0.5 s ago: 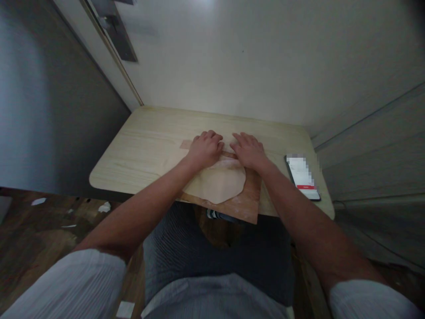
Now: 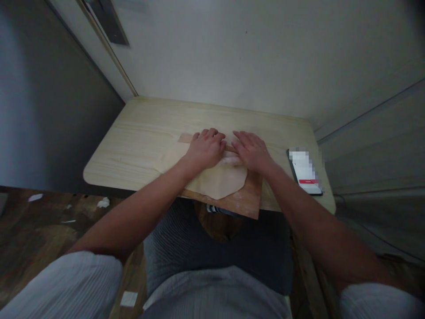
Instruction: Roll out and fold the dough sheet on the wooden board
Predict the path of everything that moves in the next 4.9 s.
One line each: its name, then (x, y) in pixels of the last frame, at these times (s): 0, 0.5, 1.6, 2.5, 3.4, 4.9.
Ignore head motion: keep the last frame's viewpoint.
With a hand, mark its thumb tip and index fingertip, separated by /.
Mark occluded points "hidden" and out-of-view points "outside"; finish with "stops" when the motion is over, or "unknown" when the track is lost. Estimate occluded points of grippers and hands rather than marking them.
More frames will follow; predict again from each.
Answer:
wooden rolling pin: (227, 160) (228, 164) (225, 180) (224, 189) (229, 179) (234, 160)
left hand: (224, 143)/(224, 139) (226, 149)/(227, 139) (232, 170)/(233, 154) (232, 200)/(237, 180) (219, 183)/(221, 173) (236, 138)/(232, 135)
right hand: (234, 147)/(231, 137) (236, 152)/(233, 142) (241, 176)/(245, 156) (244, 209)/(253, 184) (251, 190)/(252, 180) (252, 155)/(251, 142)

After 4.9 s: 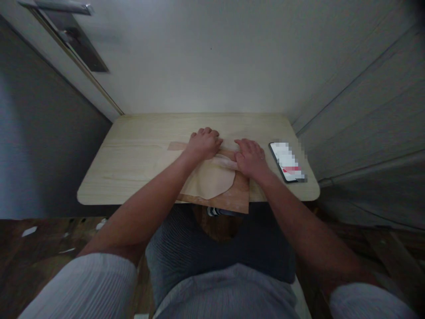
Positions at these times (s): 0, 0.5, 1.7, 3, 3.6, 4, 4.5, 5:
wooden rolling pin: (222, 161) (221, 165) (223, 173) (223, 162) (223, 156) (224, 153) (224, 154) (224, 158)
left hand: (220, 140)/(217, 138) (221, 146)/(219, 143) (216, 160)/(216, 150) (214, 146)/(214, 144) (215, 128)/(213, 130) (216, 123)/(215, 122) (217, 125)/(215, 126) (214, 138)/(214, 138)
right hand: (237, 154)/(235, 142) (236, 157)/(236, 145) (235, 154)/(238, 146) (233, 147)/(234, 144) (232, 136)/(235, 141) (232, 132)/(236, 136) (231, 134)/(236, 135) (233, 142)/(235, 137)

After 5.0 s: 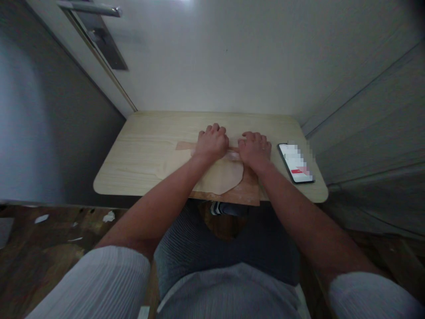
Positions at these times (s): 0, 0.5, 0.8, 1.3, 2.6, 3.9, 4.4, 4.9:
wooden rolling pin: (232, 156) (234, 160) (234, 170) (234, 170) (233, 157) (231, 174) (222, 170) (218, 171)
left hand: (225, 136)/(224, 137) (229, 149)/(225, 146) (230, 165)/(226, 153) (230, 165)/(227, 151) (230, 139)/(228, 136) (221, 184)/(221, 174) (215, 183)/(209, 181) (210, 183)/(208, 174)
right hand: (243, 141)/(244, 137) (243, 152)/(244, 146) (242, 168)/(245, 158) (241, 167)/(246, 155) (237, 144)/(241, 135) (247, 176)/(243, 169) (228, 148)/(226, 143) (234, 157)/(234, 146)

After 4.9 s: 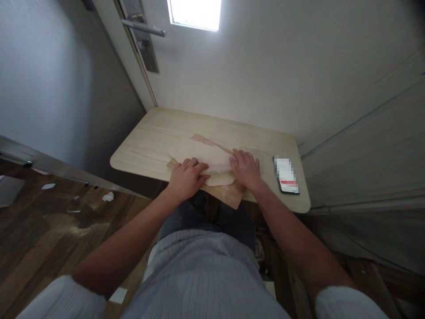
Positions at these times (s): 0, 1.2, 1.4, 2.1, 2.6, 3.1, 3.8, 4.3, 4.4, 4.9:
wooden rolling pin: (216, 168) (215, 172) (215, 174) (210, 184) (209, 184) (211, 181) (215, 171) (216, 169) (216, 171) (211, 182)
left hand: (207, 176)/(207, 169) (212, 163)/(213, 154) (213, 166)/(214, 156) (217, 181)/(219, 169) (216, 183)/(219, 171) (216, 172)/(219, 161) (213, 159)/(216, 149) (214, 167)/(217, 157) (215, 169)/(217, 158) (217, 180)/(220, 169)
right hand: (232, 160)/(234, 150) (224, 162)/(226, 152) (225, 164)/(227, 154) (229, 182)/(232, 165) (230, 184)/(233, 167) (226, 171)/(228, 158) (225, 160)/(228, 148) (225, 166)/(230, 156) (225, 168)/(230, 158) (225, 181)/(231, 165)

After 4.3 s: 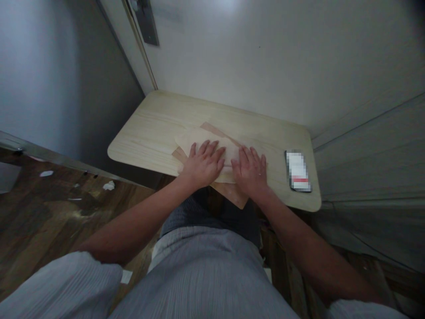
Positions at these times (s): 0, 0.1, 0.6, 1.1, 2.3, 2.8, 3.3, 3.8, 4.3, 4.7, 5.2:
wooden rolling pin: (224, 163) (223, 165) (219, 177) (218, 182) (235, 164) (234, 158) (233, 161) (232, 165) (229, 169) (226, 171) (229, 151)
pale dough sheet: (211, 154) (211, 155) (211, 154) (212, 154) (217, 154) (215, 156) (214, 155) (214, 154) (215, 153) (215, 153) (218, 159)
left hand: (223, 161)/(225, 149) (224, 164)/(225, 151) (226, 175)/(229, 164) (225, 188)/(230, 173) (226, 165)/(228, 157) (228, 160)/(228, 152) (230, 153)/(230, 143) (226, 162)/(228, 153) (220, 171)/(224, 159) (214, 174)/(220, 165) (218, 151)/(223, 145)
right hand: (234, 160)/(239, 149) (234, 163)/(239, 151) (234, 177)/(240, 160) (233, 191)/(241, 171) (259, 162)/(256, 162) (253, 146)/(253, 143) (249, 155)/(254, 145) (247, 162)/(256, 151) (244, 172)/(253, 160) (239, 181)/(245, 168) (249, 143)/(251, 142)

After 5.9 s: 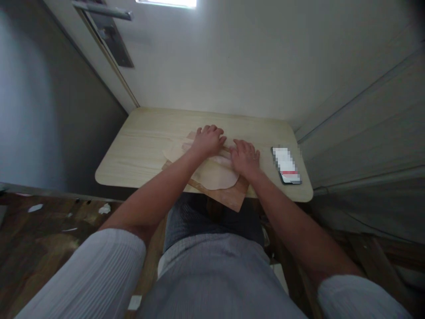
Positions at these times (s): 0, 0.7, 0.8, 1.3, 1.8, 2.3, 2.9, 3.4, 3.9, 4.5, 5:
wooden rolling pin: (218, 158) (214, 160) (214, 160) (213, 163) (213, 165) (213, 169) (210, 172) (209, 174) (210, 168) (221, 157) (224, 149)
left hand: (225, 137)/(222, 135) (223, 144)/(224, 140) (223, 145)/(223, 140) (221, 148)/(223, 142) (219, 153)/(220, 145) (217, 157)/(219, 148) (213, 165)/(216, 153) (209, 172)/(211, 157) (218, 173)/(215, 158) (225, 162)/(224, 156) (223, 138)/(219, 134)
right hand: (233, 149)/(234, 142) (230, 153)/(233, 145) (230, 154)/(233, 145) (227, 159)/(232, 148) (224, 163)/(230, 152) (221, 171)/(228, 157) (213, 186)/(224, 165) (212, 192)/(219, 170) (226, 177)/(225, 167) (236, 157)/(236, 157) (234, 136)/(236, 135)

